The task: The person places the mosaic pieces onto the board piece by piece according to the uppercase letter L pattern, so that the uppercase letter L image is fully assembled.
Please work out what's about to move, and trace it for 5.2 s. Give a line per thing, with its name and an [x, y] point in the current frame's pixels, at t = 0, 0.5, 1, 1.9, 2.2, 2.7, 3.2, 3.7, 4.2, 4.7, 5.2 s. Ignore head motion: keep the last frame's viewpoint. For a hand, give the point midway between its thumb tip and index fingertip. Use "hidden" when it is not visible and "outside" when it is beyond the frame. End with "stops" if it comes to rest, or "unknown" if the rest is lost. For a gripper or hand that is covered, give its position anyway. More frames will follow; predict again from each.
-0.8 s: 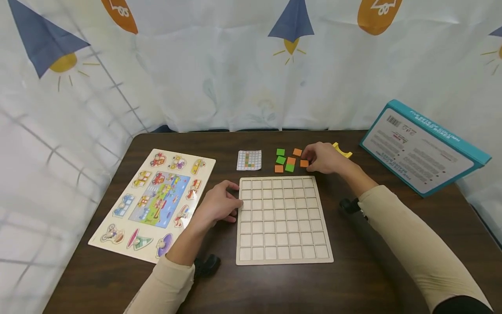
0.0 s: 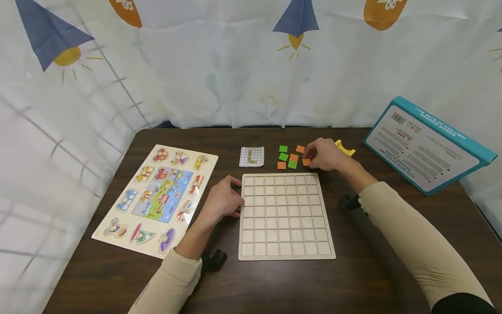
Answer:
orange square mosaic tile: [307, 162] [308, 161] [297, 168] [275, 185] [271, 188] stops
right hand: [302, 163] [302, 162] [293, 169] [268, 188] [265, 190] [263, 193] [263, 192] [263, 193] [262, 193] [263, 192] [271, 178]

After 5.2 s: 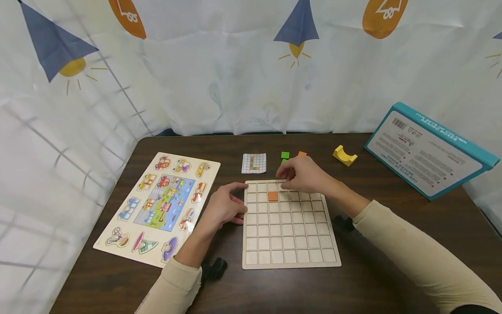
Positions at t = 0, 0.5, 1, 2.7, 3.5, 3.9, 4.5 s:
green square mosaic tile: hidden [294, 171] [294, 171] [294, 171] [295, 170] [293, 174] [284, 187]
right hand: [273, 184] [289, 167] [291, 173] [289, 172] [291, 171] [289, 176] [280, 190]

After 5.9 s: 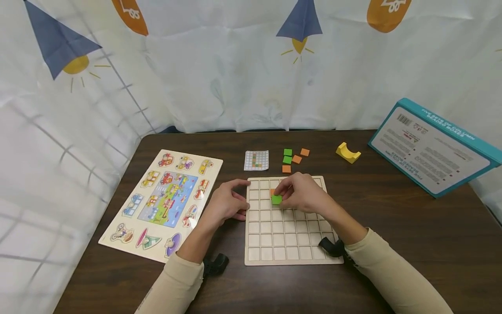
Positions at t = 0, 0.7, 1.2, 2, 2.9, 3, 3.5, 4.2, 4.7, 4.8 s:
right hand: [271, 203] [273, 206] [274, 206] [277, 198] [291, 182] [292, 181] [298, 166] [300, 151] stops

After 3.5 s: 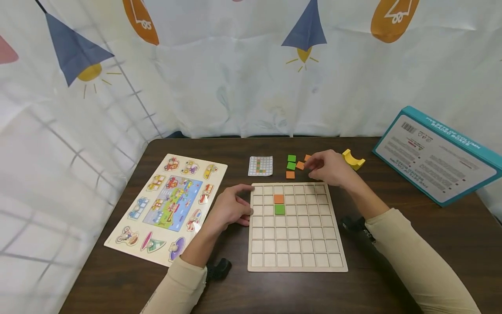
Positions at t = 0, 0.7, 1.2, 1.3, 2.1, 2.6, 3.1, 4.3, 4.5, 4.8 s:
orange square mosaic tile: [307, 158] [307, 158] [308, 159] [308, 158] [307, 159] [308, 160] [307, 160] [299, 180] [296, 185] [290, 192]
right hand: [302, 171] [304, 157] [301, 158] [301, 158] [301, 159] [302, 160] [301, 161] [293, 182] [290, 187] [285, 194]

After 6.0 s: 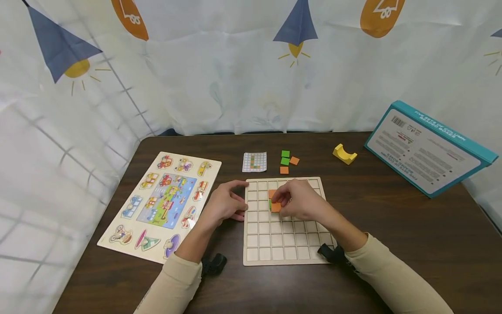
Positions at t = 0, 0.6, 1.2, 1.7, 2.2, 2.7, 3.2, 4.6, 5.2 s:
right hand: [271, 211] [270, 218] [271, 218] [270, 217] [271, 216] [276, 205] [285, 185] [281, 153] [279, 153]

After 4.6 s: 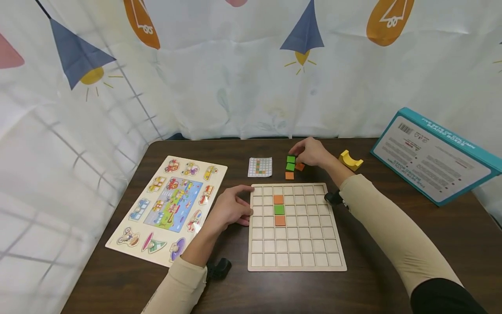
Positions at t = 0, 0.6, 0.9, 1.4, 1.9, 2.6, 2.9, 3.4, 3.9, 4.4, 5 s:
green square mosaic tile: [291, 159] [290, 159] [289, 159] [289, 157] [290, 157] [295, 156] [298, 159] [298, 166] [297, 176] [294, 191] [288, 204]
right hand: [286, 158] [284, 158] [283, 157] [285, 157] [285, 156] [289, 156] [292, 159] [293, 167] [292, 177] [288, 194] [284, 207]

